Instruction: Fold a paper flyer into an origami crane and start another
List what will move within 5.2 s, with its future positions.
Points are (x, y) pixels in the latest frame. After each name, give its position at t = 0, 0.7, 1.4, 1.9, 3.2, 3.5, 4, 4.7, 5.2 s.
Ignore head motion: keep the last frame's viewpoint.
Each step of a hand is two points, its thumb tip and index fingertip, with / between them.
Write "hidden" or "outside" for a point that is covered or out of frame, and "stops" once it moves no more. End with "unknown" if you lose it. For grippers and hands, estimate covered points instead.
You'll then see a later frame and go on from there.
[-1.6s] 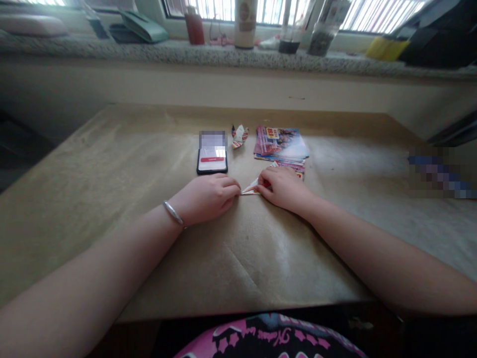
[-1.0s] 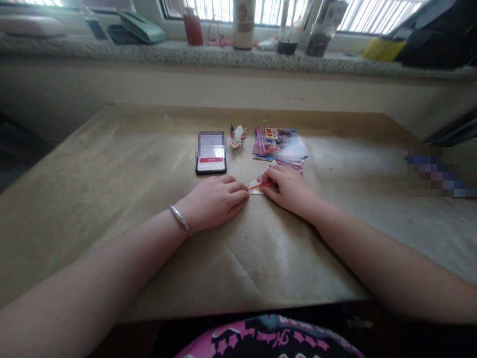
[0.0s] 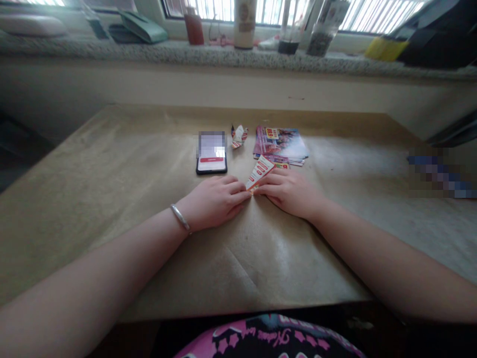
left hand: (244, 204)/(251, 198) (244, 205)/(252, 198) (242, 205)/(252, 198) (240, 205)/(252, 200) (228, 200)/(244, 205) (232, 200)/(243, 205) (229, 202)/(241, 206) (232, 202)/(241, 205) (238, 203)/(249, 201)
right hand: (263, 194)/(254, 194) (261, 197)/(252, 196) (272, 192)/(258, 194) (282, 190)/(268, 192) (299, 180)/(285, 186) (302, 180)/(289, 186) (305, 180)/(294, 185) (271, 198)/(255, 195) (269, 198)/(250, 196)

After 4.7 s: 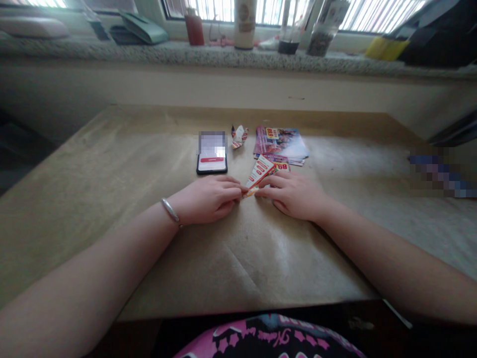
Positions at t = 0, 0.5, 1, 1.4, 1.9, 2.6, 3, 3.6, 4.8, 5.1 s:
colorful paper flyer: (266, 174) (265, 173) (267, 176) (267, 175) (261, 177) (260, 177) (262, 182) (259, 182) (255, 183) (255, 184)
left hand: (232, 202)/(241, 205) (238, 202)/(249, 201) (237, 204)/(242, 206) (234, 202)/(240, 202) (236, 204)/(246, 203) (229, 198)/(250, 195) (236, 200)/(250, 197) (234, 196)/(253, 195) (238, 200)/(251, 187) (235, 196)/(245, 195)
right hand: (271, 197)/(255, 195) (269, 198)/(250, 196) (286, 188)/(275, 191) (291, 178)/(287, 182) (275, 184)/(271, 165) (284, 171)/(274, 174) (276, 186)/(271, 183) (274, 187)/(259, 183) (276, 198)/(267, 193) (284, 189)/(273, 191)

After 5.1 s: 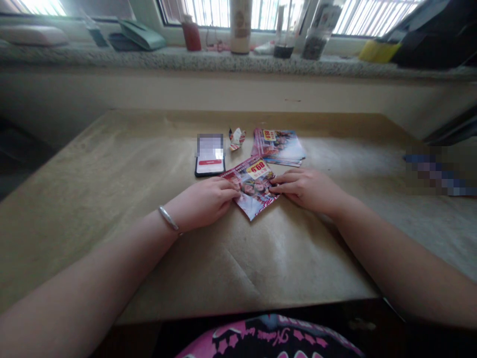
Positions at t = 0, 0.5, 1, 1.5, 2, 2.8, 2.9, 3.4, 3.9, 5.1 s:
colorful paper flyer: (253, 186) (254, 183) (253, 175) (251, 177) (251, 179) (254, 185) (254, 185) (251, 180) (250, 179) (246, 176)
left hand: (233, 198)/(243, 197) (232, 197)/(243, 184) (229, 187)/(225, 188) (232, 188)/(229, 177) (227, 188)/(231, 178) (235, 197)/(237, 195) (236, 201)/(238, 197) (231, 196)/(238, 197) (239, 206)/(243, 205) (245, 215)/(251, 203)
right hand: (281, 191)/(270, 193) (279, 193)/(280, 197) (282, 188)/(281, 192) (268, 185)/(276, 181) (280, 184)/(276, 182) (283, 194)/(280, 196) (283, 193)/(280, 196) (280, 193)/(275, 196) (274, 196)/(269, 199) (267, 198)/(258, 199)

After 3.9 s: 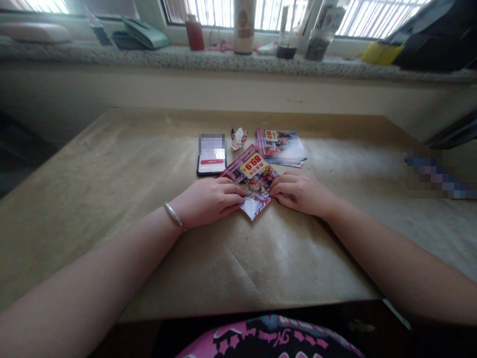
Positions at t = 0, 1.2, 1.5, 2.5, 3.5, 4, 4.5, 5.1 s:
left hand: (241, 206)/(245, 204) (247, 214)/(253, 203) (246, 205)/(241, 208) (237, 189)/(231, 193) (238, 196)/(238, 191) (238, 196)/(236, 189) stops
right hand: (276, 196)/(271, 199) (269, 197)/(259, 199) (269, 201)/(260, 201) (266, 194)/(259, 194) stops

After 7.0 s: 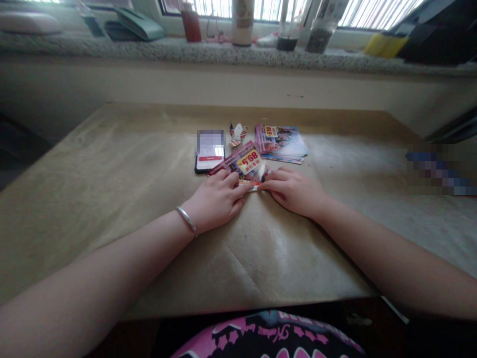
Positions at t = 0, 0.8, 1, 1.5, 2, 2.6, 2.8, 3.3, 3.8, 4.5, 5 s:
left hand: (246, 198)/(253, 186) (247, 205)/(253, 186) (247, 205)/(253, 186) (247, 205)/(252, 186) (246, 205)/(252, 186) (246, 205)/(251, 186) (247, 205)/(252, 186) (247, 205)/(252, 186) (246, 207)/(255, 192) (239, 205)/(246, 195) (232, 205)/(242, 198)
right hand: (271, 189)/(259, 190) (277, 188)/(265, 193) (285, 187)/(270, 192) (293, 185)/(279, 190) (297, 183)/(284, 190) (299, 179)/(291, 186) (288, 184)/(276, 186) (273, 193)/(258, 193) stops

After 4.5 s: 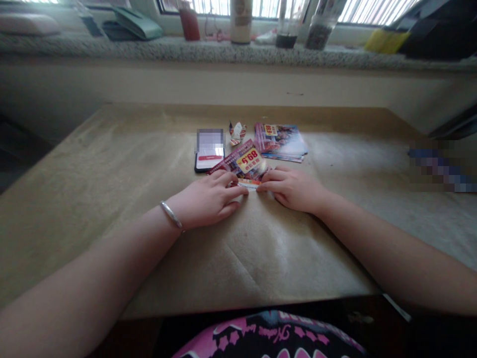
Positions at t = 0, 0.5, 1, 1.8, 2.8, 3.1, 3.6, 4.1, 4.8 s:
colorful paper flyer: (246, 168) (245, 168) (245, 169) (245, 170) (245, 171) (246, 172) (247, 170) (251, 169) (265, 183)
left hand: (239, 204)/(246, 194) (232, 203)/(242, 197) (228, 200)/(236, 201) (218, 198)/(225, 205) (225, 198)/(232, 201) (222, 197)/(227, 202) (229, 196)/(231, 194) (233, 195)/(245, 194) (244, 204)/(257, 202)
right hand: (273, 190)/(256, 192) (273, 190)/(257, 192) (273, 190)/(257, 192) (272, 191)/(259, 193) (281, 188)/(263, 193) (290, 184)/(276, 191) (297, 179)/(287, 189) (283, 179)/(267, 177) (282, 173)/(273, 169)

